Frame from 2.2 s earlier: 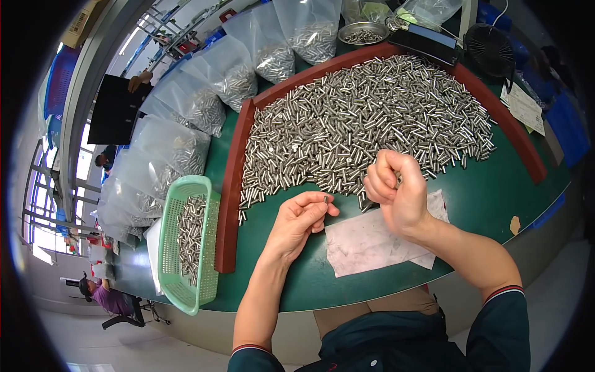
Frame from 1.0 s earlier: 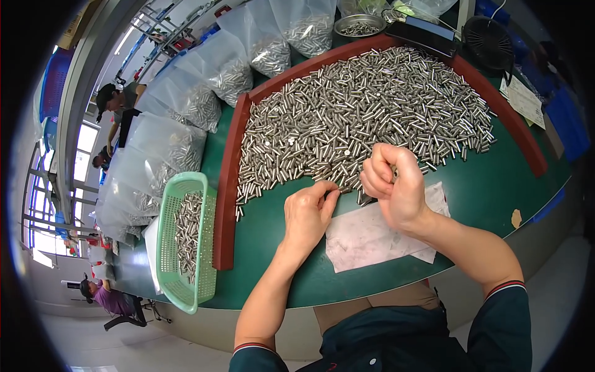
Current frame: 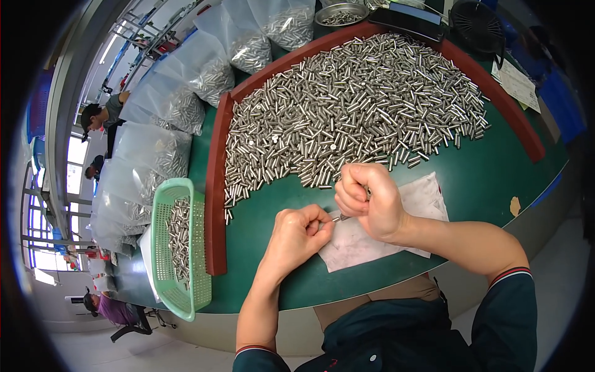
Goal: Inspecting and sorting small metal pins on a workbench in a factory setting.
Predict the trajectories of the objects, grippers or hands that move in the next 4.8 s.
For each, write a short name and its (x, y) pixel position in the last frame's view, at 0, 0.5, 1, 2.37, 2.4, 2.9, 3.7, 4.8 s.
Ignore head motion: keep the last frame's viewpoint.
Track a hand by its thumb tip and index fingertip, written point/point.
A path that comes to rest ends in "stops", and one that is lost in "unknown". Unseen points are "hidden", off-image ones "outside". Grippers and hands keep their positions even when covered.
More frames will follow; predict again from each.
small metal hand tool: (346, 216) (344, 217) (341, 217) (351, 198) (352, 198) (347, 213) stops
small steel pin: hidden hidden hidden (325, 186) (327, 186) (336, 214) (336, 214) hidden
left hand: (324, 226)/(323, 225) (326, 226)/(324, 225) (326, 226)/(324, 226) (319, 194)/(314, 189) (321, 195)/(316, 187) (328, 219)/(323, 218) (330, 219)/(325, 218) (282, 181)/(298, 183)
right hand: (350, 169)/(366, 197) (352, 167)/(367, 196) (346, 174)/(365, 202) (367, 151)/(378, 184) (368, 149)/(379, 182) (354, 161)/(369, 191) (343, 178)/(359, 206) (348, 165)/(365, 193)

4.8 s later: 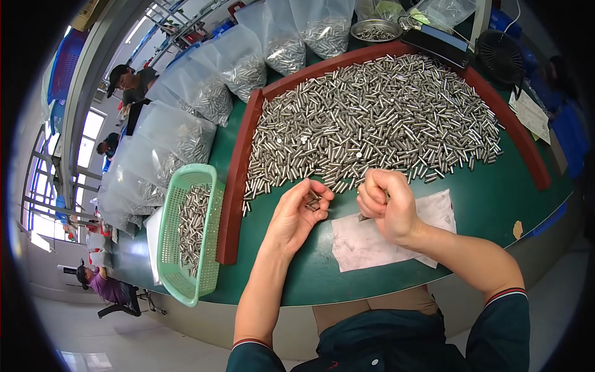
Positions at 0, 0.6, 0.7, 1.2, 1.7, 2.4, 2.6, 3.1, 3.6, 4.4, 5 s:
small steel pin: hidden hidden hidden (350, 213) (347, 213) (352, 222) (352, 223) (352, 223) (353, 224) (332, 204) hidden
left hand: (307, 181)/(321, 185) (343, 191)/(339, 186) (341, 193)/(336, 188) (342, 220)/(325, 223) (345, 221)/(336, 219) (340, 226)/(338, 224) (340, 226)/(338, 225) (340, 228)/(339, 224) (341, 228)/(339, 226) (327, 203)/(332, 208) (253, 178)/(268, 178)

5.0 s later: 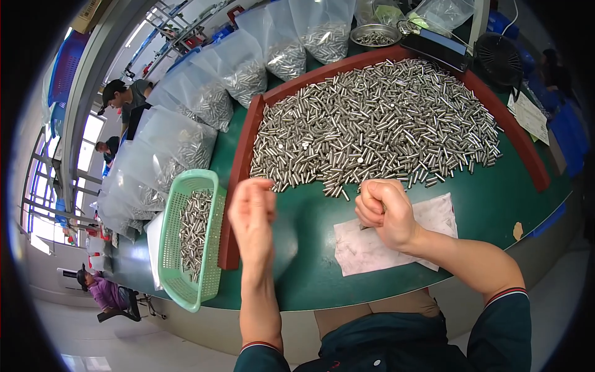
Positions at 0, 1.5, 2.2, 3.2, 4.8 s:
small metal hand tool: (363, 226) (365, 224) (362, 226) (361, 226) (377, 210)
left hand: (253, 185)/(268, 185) (341, 232)/(339, 232) (342, 233)/(339, 232) (342, 232)/(338, 232) (343, 204)/(342, 198)
right hand: (368, 187)/(382, 210) (374, 183)/(386, 211) (368, 190)/(382, 215) (365, 191)/(380, 216) (388, 165)/(398, 195)

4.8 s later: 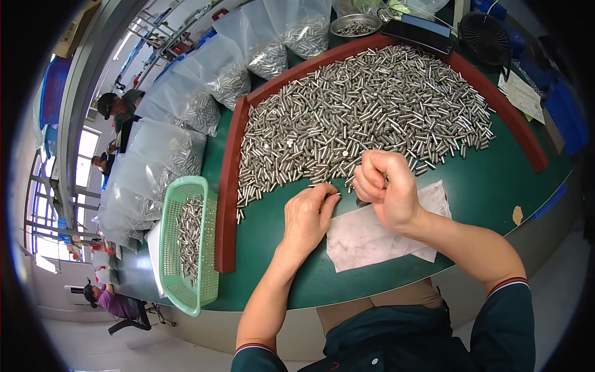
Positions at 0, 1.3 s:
left hand: (332, 198)/(330, 192) (292, 183)/(308, 190)

